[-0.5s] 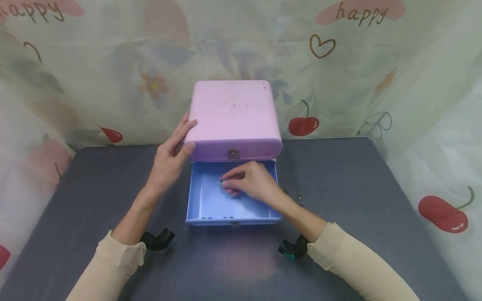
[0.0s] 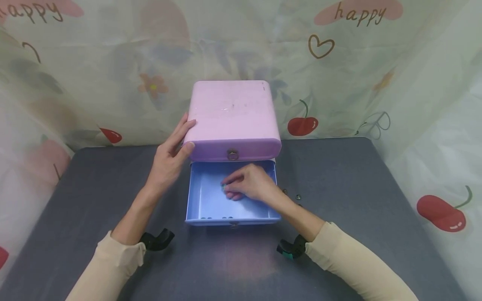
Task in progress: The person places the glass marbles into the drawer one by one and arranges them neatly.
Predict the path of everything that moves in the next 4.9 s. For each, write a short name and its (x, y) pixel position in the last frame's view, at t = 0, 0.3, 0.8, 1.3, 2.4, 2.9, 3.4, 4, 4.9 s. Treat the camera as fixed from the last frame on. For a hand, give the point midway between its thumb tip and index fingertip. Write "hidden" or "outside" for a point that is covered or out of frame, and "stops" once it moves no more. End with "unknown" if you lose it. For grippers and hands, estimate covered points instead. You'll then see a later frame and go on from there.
right hand: (224, 186) (224, 186) (221, 184) (232, 179) (286, 178) (296, 179) (298, 183) (299, 186) (297, 194)

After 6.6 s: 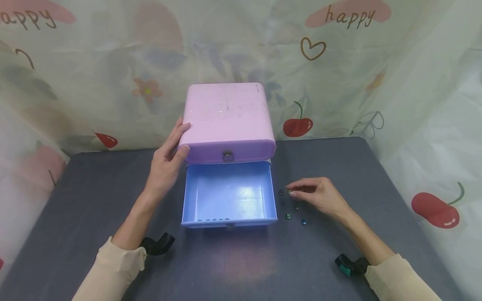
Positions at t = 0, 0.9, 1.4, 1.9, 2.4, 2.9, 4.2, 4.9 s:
green glass marble: (291, 191) (277, 184) (260, 180) (241, 181) (230, 178) (221, 180) (220, 189) (195, 218)
right hand: (288, 191) (276, 184) (260, 180) (243, 180) (232, 178) (222, 180) stops

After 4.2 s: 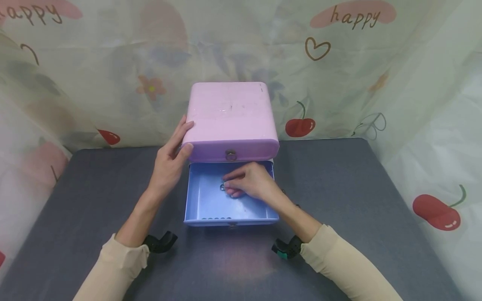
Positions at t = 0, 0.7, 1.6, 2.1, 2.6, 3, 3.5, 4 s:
green glass marble: (223, 187) (198, 216) hidden hidden hidden hidden hidden hidden
right hand: (225, 182) (228, 180) (267, 175) (289, 182) (301, 194) (306, 203) (307, 211) (304, 217)

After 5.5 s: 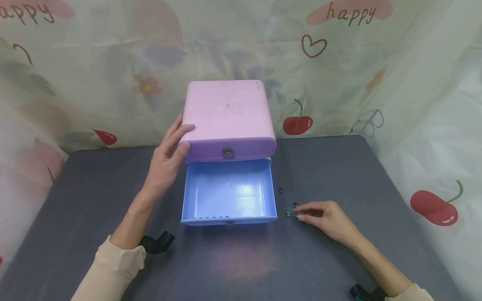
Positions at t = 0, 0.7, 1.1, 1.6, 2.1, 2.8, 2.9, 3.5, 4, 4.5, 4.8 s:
blue glass marble: (297, 214) (290, 204) (281, 197) (267, 191) (256, 188) (235, 187) (232, 187) (218, 188) (216, 189) stops
right hand: (295, 212) (287, 202) (281, 196) (267, 190) (257, 186) (236, 186) (232, 187) (218, 189) stops

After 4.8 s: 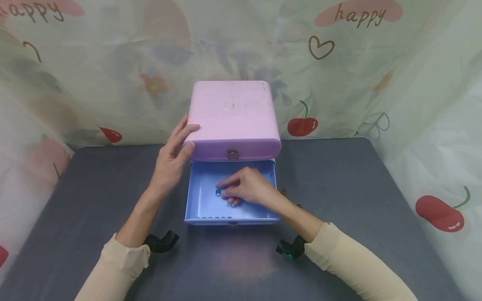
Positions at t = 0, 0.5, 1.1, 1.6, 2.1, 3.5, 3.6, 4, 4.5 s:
blue glass marble: (218, 192) (203, 215) stops
right hand: (221, 190) (223, 185) (242, 179) (266, 175) (281, 179) (300, 199) (300, 200) (299, 202) (296, 204)

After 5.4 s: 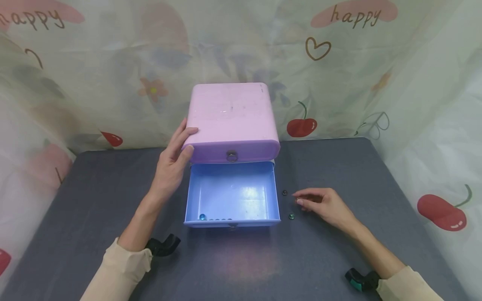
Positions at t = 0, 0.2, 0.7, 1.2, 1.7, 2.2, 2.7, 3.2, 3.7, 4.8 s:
dark smoky glass marble: (296, 199) (295, 197) (290, 195) (280, 192) (262, 189) (241, 189) (227, 187) (219, 193) (220, 197) (207, 218)
right hand: (294, 198) (293, 196) (289, 194) (280, 191) (262, 187) (241, 188) (226, 186) (219, 193) (221, 196) (229, 187)

